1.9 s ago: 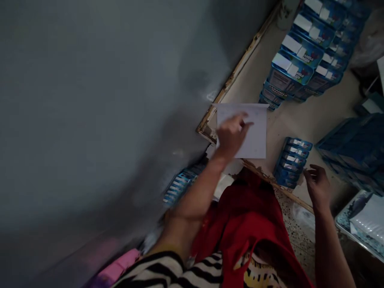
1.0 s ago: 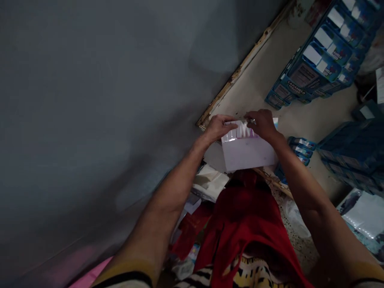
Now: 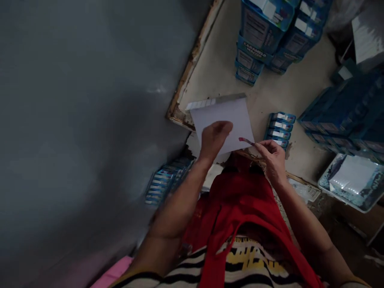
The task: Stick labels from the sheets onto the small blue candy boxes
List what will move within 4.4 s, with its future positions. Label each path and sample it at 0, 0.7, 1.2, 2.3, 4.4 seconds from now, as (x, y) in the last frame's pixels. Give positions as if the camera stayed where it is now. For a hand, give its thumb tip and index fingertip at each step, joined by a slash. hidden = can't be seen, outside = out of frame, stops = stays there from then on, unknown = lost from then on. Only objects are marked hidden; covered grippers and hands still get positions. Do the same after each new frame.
row of small blue candy boxes: (279, 132) (279, 132) (279, 132) (279, 132) outside
small white label: (247, 142) (271, 153) (270, 151) (274, 151) hidden
left hand: (230, 121)/(229, 122) (267, 150)/(261, 153) (268, 148)/(262, 150) (271, 163)/(262, 164) (356, 41)/(359, 14)
right hand: (255, 143)/(257, 146) (280, 152)/(277, 154) (275, 149)/(284, 153) (278, 162)/(286, 163) (368, 30)/(347, 29)

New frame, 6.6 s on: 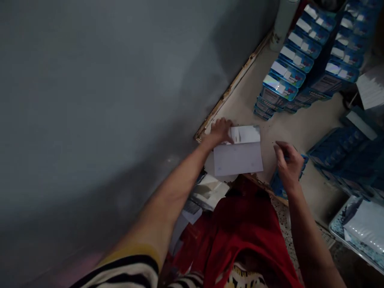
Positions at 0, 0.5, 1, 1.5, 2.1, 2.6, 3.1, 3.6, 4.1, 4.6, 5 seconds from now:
white label sheet: hidden (237, 154) (238, 162) (237, 160) (240, 161) (236, 152) (235, 150) (235, 150) (235, 150) (239, 150) (237, 156)
small white label: hidden hidden hidden hidden hidden (252, 153) (273, 166) (293, 156) stops
right hand: (274, 147)/(272, 144) (239, 130)/(236, 126) (241, 143)/(238, 139) (245, 145)/(241, 144) (243, 142)/(244, 143) (255, 156)/(257, 160) (276, 167)/(277, 172) (303, 156)/(300, 160) (299, 155)/(304, 160) (303, 157)/(308, 156) (251, 147)/(249, 142)

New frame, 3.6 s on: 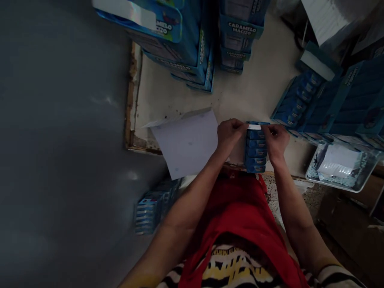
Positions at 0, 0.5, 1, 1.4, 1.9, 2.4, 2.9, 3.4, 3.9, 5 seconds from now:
white label sheet: (187, 143) (187, 143) (193, 141) (198, 147) (198, 149) (199, 147) (186, 142) stops
small white label: hidden hidden hidden hidden hidden hidden (210, 150) (237, 152) (227, 143) (253, 135)
left hand: (247, 125)/(245, 128) (250, 124)/(248, 127) (187, 108)/(174, 94) (199, 125)/(186, 111) (191, 119)/(191, 121) (186, 119)/(186, 123) (183, 115)/(182, 113) (233, 155)/(230, 153) (221, 142)/(215, 145) (246, 132)/(244, 135)
right hand: (265, 124)/(264, 129) (263, 123)/(270, 127) (265, 125)/(271, 122) (207, 132)/(203, 126) (197, 120)/(191, 113) (203, 130)/(194, 125) (217, 143)/(221, 146) (243, 150)/(245, 152) (243, 164)/(244, 154) (261, 133)/(262, 137)

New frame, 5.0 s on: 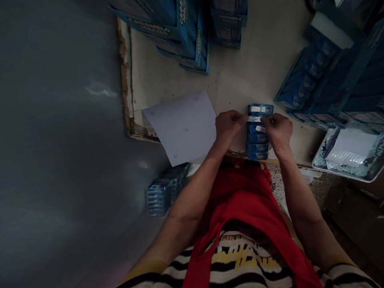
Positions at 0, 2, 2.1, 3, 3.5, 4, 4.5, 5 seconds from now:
white label sheet: (182, 127) (182, 127) (182, 127) (193, 137) (193, 145) (187, 138) (183, 133) (183, 133)
small white label: hidden hidden hidden hidden hidden (199, 128) (221, 129) (253, 141)
left hand: (246, 116)/(244, 120) (247, 127)/(244, 130) (249, 126)/(246, 130) (199, 114)/(195, 106) (193, 105)/(196, 110) (191, 105)/(192, 108) (219, 128)/(219, 122) (247, 139)/(244, 144)
right hand: (263, 116)/(264, 122) (262, 126)/(270, 119) unknown

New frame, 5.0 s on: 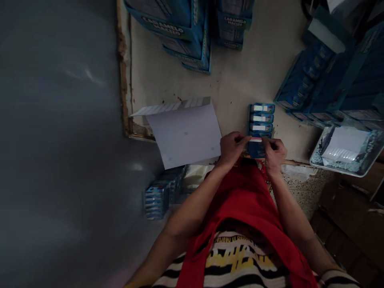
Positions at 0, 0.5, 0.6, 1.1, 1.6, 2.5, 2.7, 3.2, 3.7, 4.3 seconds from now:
white label sheet: (184, 132) (184, 132) (184, 132) (190, 132) (193, 141) (198, 139) (187, 137) (189, 130) stops
small white label: hidden hidden hidden hidden hidden hidden (212, 118) (233, 134) (252, 157) (254, 147)
left hand: (250, 137)/(247, 142) (251, 134)/(248, 137) (251, 134)/(248, 136) (196, 101)/(191, 90) (203, 108)/(204, 109) (204, 106)/(205, 109) (203, 107)/(205, 109) (214, 118)/(216, 120) (244, 153)/(241, 156) (245, 145)/(243, 147)
right hand: (265, 138)/(265, 141) (263, 134)/(268, 138) (262, 134)/(273, 138) (270, 128)/(275, 126) (212, 108)/(206, 104) (212, 111)/(206, 104) (217, 119)/(214, 117) (240, 142)/(241, 140) (259, 158)/(258, 159) (262, 144)/(261, 145)

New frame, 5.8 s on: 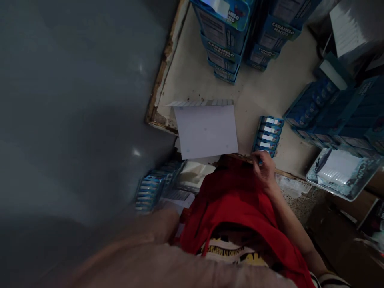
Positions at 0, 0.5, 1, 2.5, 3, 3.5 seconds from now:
white label sheet: (206, 129) (206, 129) (205, 124) (181, 120) (182, 118) (178, 117)
right hand: (254, 156)/(250, 157) (244, 148)/(245, 146) (216, 101)/(217, 104) (216, 129)/(207, 129) (213, 130)/(208, 128) (212, 135)/(207, 134)

